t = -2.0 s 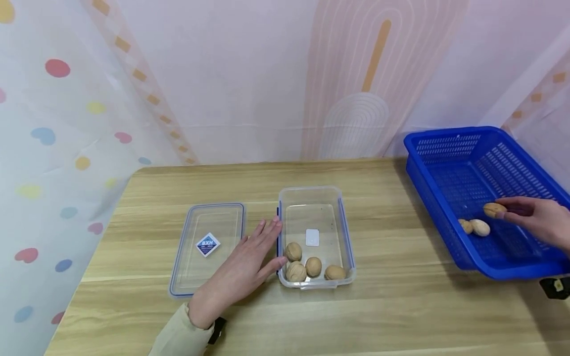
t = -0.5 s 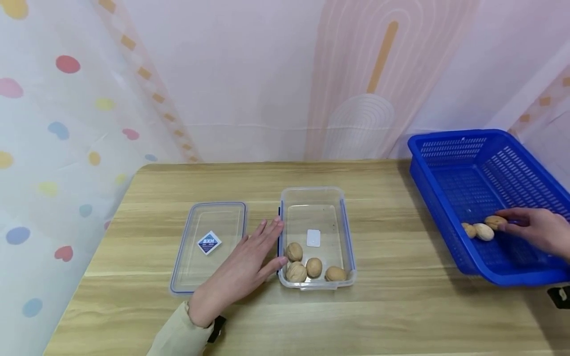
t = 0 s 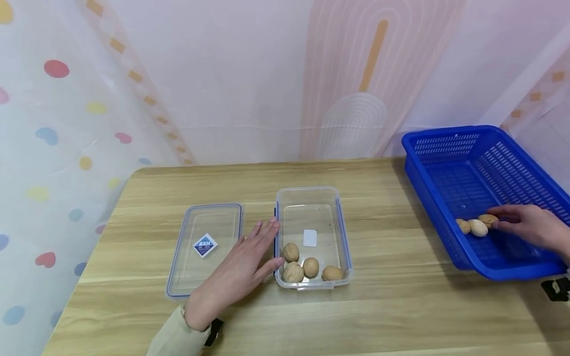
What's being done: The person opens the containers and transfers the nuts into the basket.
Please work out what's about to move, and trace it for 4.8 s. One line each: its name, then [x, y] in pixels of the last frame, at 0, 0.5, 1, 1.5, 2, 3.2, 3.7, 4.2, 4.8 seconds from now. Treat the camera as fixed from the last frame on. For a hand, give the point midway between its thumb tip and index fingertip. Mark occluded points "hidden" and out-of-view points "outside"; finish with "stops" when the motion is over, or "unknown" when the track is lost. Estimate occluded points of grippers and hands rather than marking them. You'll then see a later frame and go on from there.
right hand: [477, 217] [481, 205] [490, 199] [483, 200] [465, 203] [351, 223] [322, 225] [297, 226] [281, 230]

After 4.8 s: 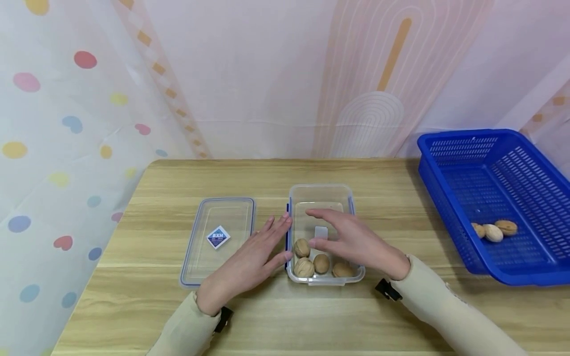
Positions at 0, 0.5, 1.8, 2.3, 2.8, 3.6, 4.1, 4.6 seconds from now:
round tan walnut: [302, 248] [302, 248] [302, 247] [303, 244] [306, 240] [316, 234] [325, 232] [333, 232]
right hand: [294, 225] [289, 232] [287, 244] [289, 240] [292, 237] [302, 231] [312, 229] [320, 229]

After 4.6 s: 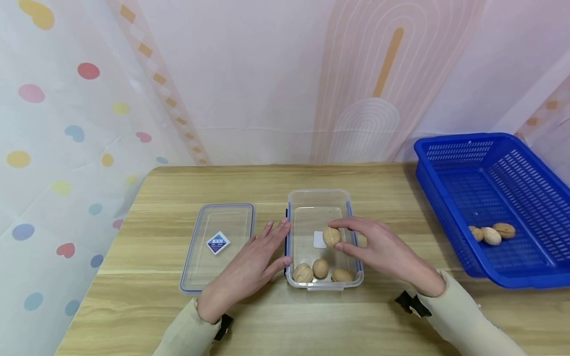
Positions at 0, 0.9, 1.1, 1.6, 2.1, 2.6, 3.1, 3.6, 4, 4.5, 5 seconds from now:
round tan walnut: [331, 236] [362, 233] [368, 232] [385, 226] [400, 222] [415, 219] [432, 214] [452, 212] [472, 211] [490, 210] [502, 211]
right hand: [319, 233] [349, 231] [355, 230] [372, 225] [387, 221] [401, 217] [418, 213] [440, 210] [460, 208] [477, 207] [491, 206]

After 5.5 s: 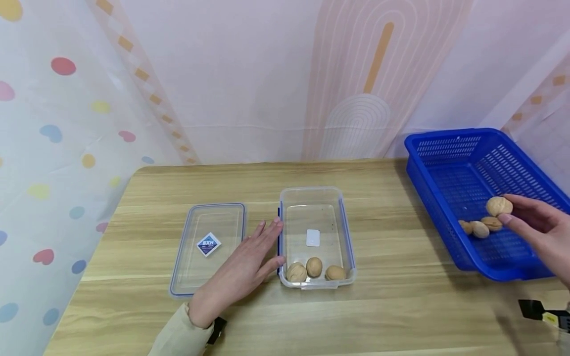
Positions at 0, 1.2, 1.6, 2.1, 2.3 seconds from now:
round tan walnut: [499, 207] [504, 209] [500, 203] [495, 180] [486, 173]
right hand: [487, 203] [493, 204] [488, 196] [481, 175] [472, 169]

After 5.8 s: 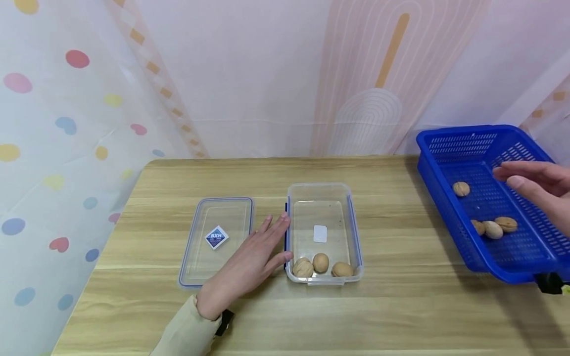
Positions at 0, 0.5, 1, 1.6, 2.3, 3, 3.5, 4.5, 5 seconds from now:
right hand: [486, 170] [464, 188] [427, 204] [376, 224] [328, 238] [300, 245] [291, 252] [290, 264] [290, 266]

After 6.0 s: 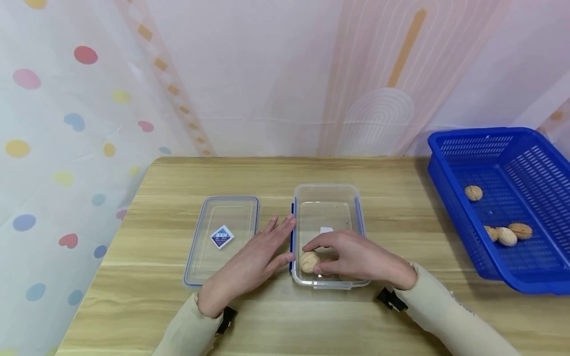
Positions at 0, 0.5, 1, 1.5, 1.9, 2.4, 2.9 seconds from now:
large pale walnut: [309, 261] [316, 257] [325, 252] [348, 245] [372, 235] [402, 229] [444, 221]
right hand: [294, 260] [302, 253] [312, 248] [334, 242] [359, 233] [390, 226] [430, 220]

